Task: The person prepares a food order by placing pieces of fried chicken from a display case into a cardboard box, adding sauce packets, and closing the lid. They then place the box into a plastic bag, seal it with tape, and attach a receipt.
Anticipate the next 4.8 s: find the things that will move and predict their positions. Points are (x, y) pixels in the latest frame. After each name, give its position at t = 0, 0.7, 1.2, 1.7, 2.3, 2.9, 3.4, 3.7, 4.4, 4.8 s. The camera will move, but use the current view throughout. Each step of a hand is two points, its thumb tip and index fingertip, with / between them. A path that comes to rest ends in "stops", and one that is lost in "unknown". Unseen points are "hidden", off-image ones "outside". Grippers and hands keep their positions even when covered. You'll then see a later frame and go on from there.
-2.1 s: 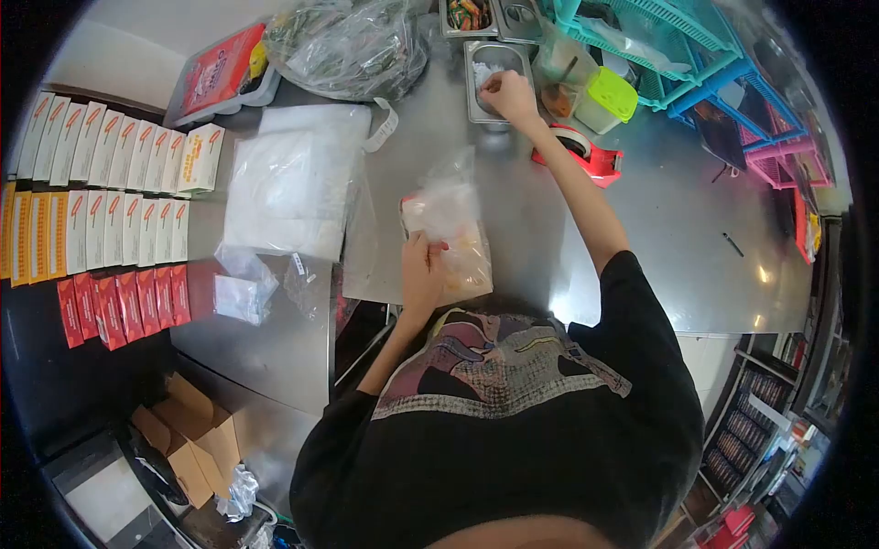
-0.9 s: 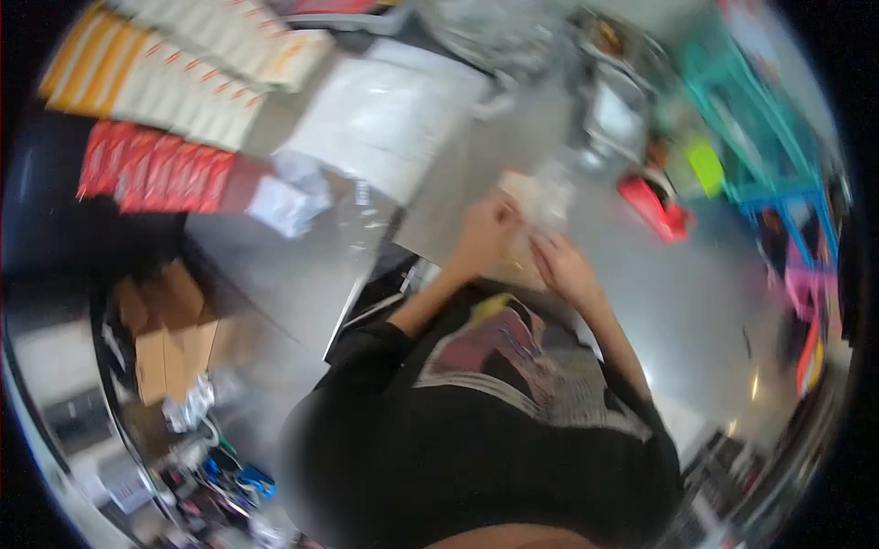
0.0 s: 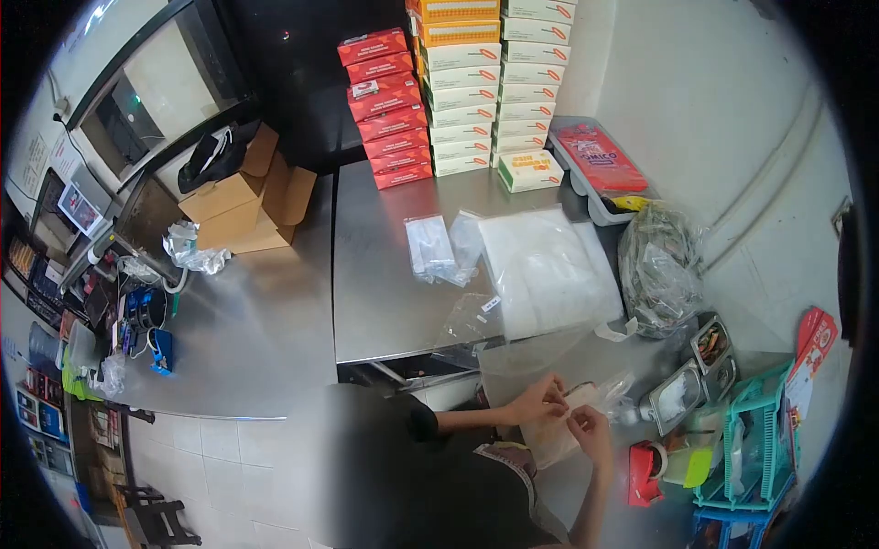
cardboard food box: (560, 427) (555, 428) (555, 427) (560, 431) (562, 419) (305, 420) (183, 360) stops
clear plastic bag: (584, 412) (586, 412) (585, 413) (596, 413) (557, 395) (288, 402) (152, 355) stops
white paper receipt: (614, 331) (614, 331) (614, 331) (620, 333) (377, 396) (239, 521) (147, 406) hidden hidden hidden
white paper receipt: hidden hidden hidden hidden hidden hidden (84, 271) (84, 271) (79, 271) (94, 321)
left hand: (562, 407)/(561, 388) (561, 413)/(562, 393) (563, 413)/(568, 395) (623, 343)/(634, 328) (364, 406)/(355, 394) (222, 523)/(214, 519) (130, 416)/(122, 410) (96, 353)/(95, 349) (96, 263)/(92, 261) (102, 314)/(97, 306)
right hand: (570, 420)/(572, 420) (571, 422)/(572, 421) (569, 420)/(571, 418) (571, 430)/(583, 430) (562, 407)/(579, 397) (275, 413)/(277, 400) (128, 407)/(131, 399) (130, 271)/(128, 266) (111, 357)/(114, 359) (147, 360)/(149, 354)

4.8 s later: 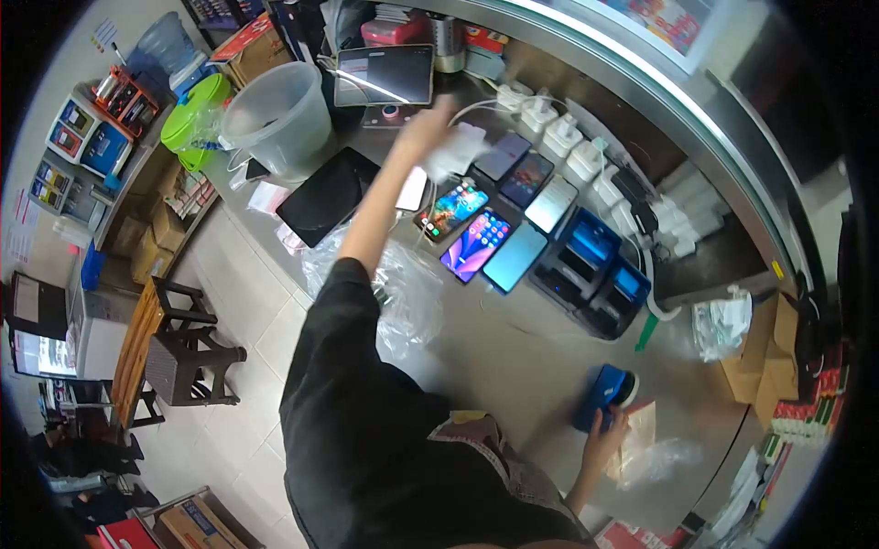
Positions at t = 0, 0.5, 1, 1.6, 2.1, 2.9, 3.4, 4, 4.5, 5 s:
cardboard food box: (633, 439) (633, 439) (633, 439) (633, 439) (633, 439) (633, 439) (625, 442) (630, 433) (629, 436) (656, 403)
clear plastic bag: (650, 454) (650, 454) (650, 454) (650, 454) (650, 454) (650, 454) (643, 443) (650, 434) (644, 431) (662, 396)
white paper receipt: (456, 151) (356, 130) (359, 132) (453, 245) (551, 420) (563, 500) (635, 478) (640, 476) (632, 474) (673, 434)
left hand: (455, 132)/(448, 104) (347, 111)/(351, 85) (354, 109)/(348, 79) (458, 218)/(456, 213) (534, 395)/(550, 391) (569, 489)/(582, 491) (633, 471)/(650, 466) (628, 470)/(650, 464) (621, 463)/(646, 454) (655, 429)/(684, 415)
right hand: (600, 412)/(612, 410) (606, 426)/(621, 423) (616, 432)/(624, 436) (590, 421)/(588, 423) (576, 441)/(571, 441) (581, 466)/(591, 475) (638, 503)/(649, 502) (635, 482)/(642, 484) (633, 459)/(655, 448) (649, 469)/(655, 477)

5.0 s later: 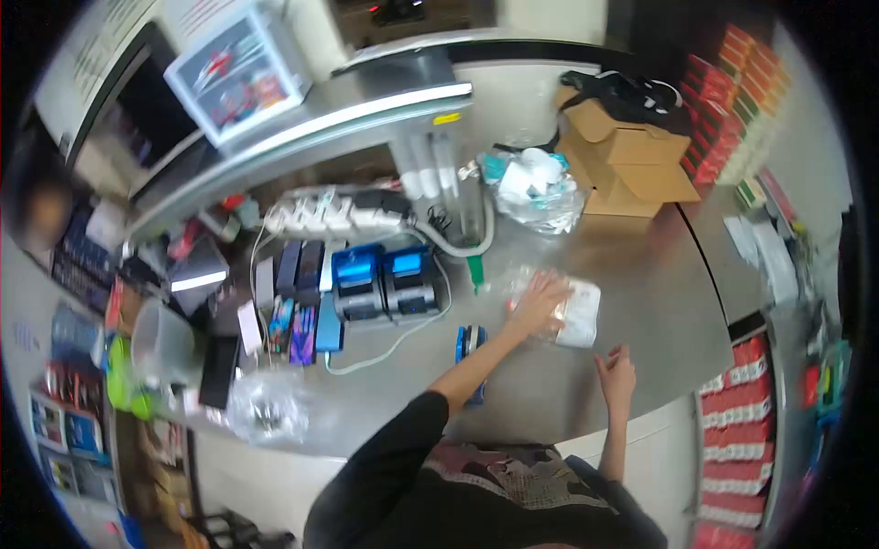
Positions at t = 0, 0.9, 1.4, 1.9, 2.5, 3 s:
cardboard food box: (554, 306) (559, 265) stops
clear plastic bag: (538, 299) (530, 263) stops
white paper receipt: (580, 313) (564, 292) (564, 292) (564, 292) hidden hidden
left hand: (562, 326)/(573, 289) (257, 503)/(249, 487) (206, 480)/(202, 470) (175, 428)/(170, 417) (180, 399)/(175, 394) (178, 396)/(174, 389)
right hand: (590, 361)/(610, 358) (304, 430)/(294, 427) (242, 440)/(240, 440) (205, 396)/(202, 397) (177, 387)/(177, 387) (166, 396)/(166, 395)

